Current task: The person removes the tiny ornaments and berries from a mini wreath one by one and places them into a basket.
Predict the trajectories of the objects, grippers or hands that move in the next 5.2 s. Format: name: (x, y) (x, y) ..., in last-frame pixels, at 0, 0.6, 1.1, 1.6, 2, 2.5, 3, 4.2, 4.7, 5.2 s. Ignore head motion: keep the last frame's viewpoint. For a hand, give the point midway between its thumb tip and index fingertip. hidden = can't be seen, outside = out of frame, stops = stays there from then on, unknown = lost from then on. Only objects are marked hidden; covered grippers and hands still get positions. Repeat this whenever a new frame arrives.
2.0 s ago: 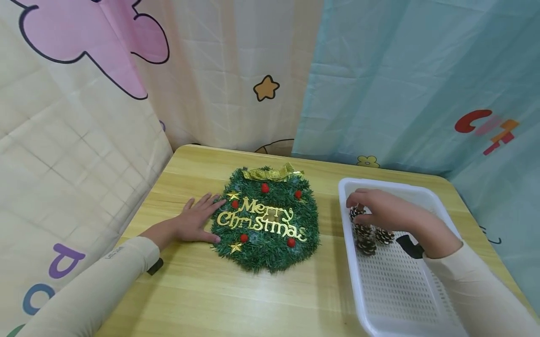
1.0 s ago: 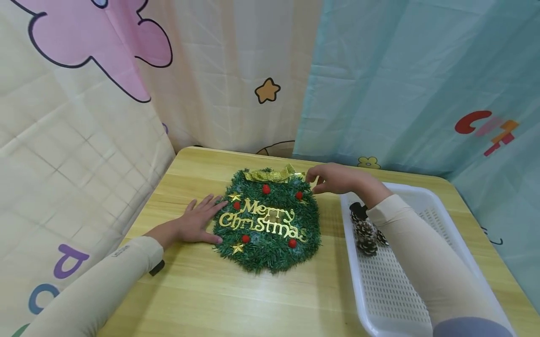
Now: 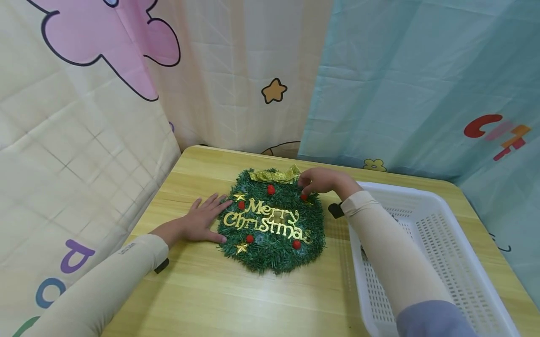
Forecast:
small red berry: (304, 198) (304, 199) (304, 197) (304, 196) (304, 197) (308, 198) (316, 201) (361, 216) (386, 233) (398, 247)
right hand: (300, 192) (301, 198) (302, 197) (301, 197) (301, 199) (308, 201) (317, 204) (359, 222) (384, 239) (397, 252)

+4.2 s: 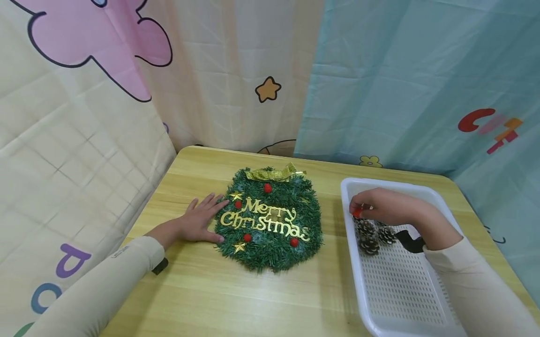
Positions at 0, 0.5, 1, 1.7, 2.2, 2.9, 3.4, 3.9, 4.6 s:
small red berry: (357, 213) (382, 229) (394, 243) (393, 247) (388, 251) (385, 256) stops
right hand: (355, 219) (381, 236) (394, 248) (393, 251) (387, 255) (386, 260) (383, 255) (384, 252) (376, 240)

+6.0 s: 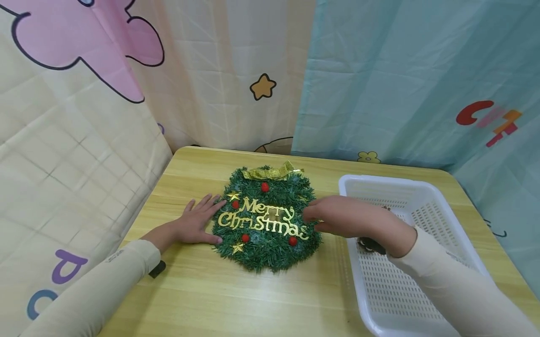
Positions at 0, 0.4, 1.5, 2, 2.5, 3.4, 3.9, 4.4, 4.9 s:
small red berry: (293, 241) (293, 241) (292, 242) (293, 241) (292, 242) (292, 241) (294, 237) (304, 230) (324, 228)
right hand: (311, 232) (291, 235) (292, 242) (293, 242) (291, 244) (293, 243) (293, 238) (304, 230) (323, 232)

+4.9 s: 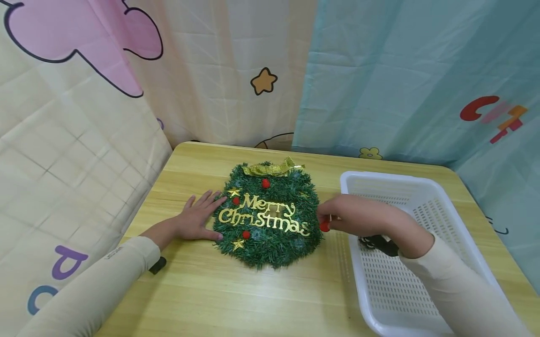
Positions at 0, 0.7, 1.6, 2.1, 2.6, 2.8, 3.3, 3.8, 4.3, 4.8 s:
small red berry: (325, 226) (357, 228) (389, 236) (396, 242) (397, 247) stops
right hand: (324, 229) (359, 233) (390, 242) (398, 245) (398, 249) (397, 249) (397, 249) (397, 248) (392, 240) (378, 224)

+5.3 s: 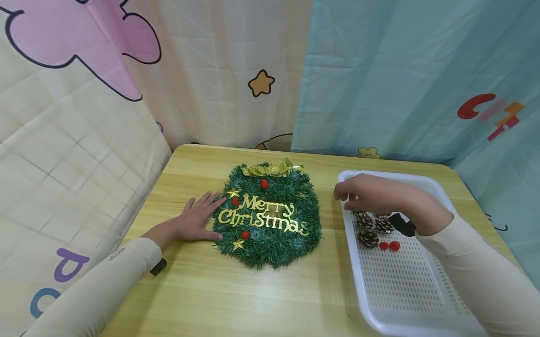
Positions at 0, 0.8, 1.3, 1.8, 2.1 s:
right hand: (339, 207) (292, 191) (270, 187) (260, 183) unknown

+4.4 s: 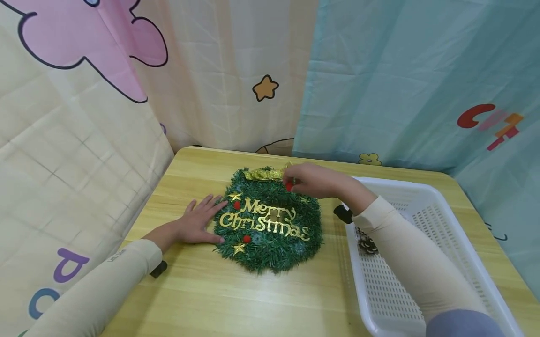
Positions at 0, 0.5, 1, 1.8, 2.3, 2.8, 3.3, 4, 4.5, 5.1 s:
small red berry: (289, 186) (302, 194) (316, 201) (344, 218) (365, 229) (391, 235) (403, 241) (408, 250) (405, 254) (404, 255)
right hand: (286, 191) (300, 199) (315, 206) (343, 224) (365, 234) (389, 241) (402, 249) (407, 255) stops

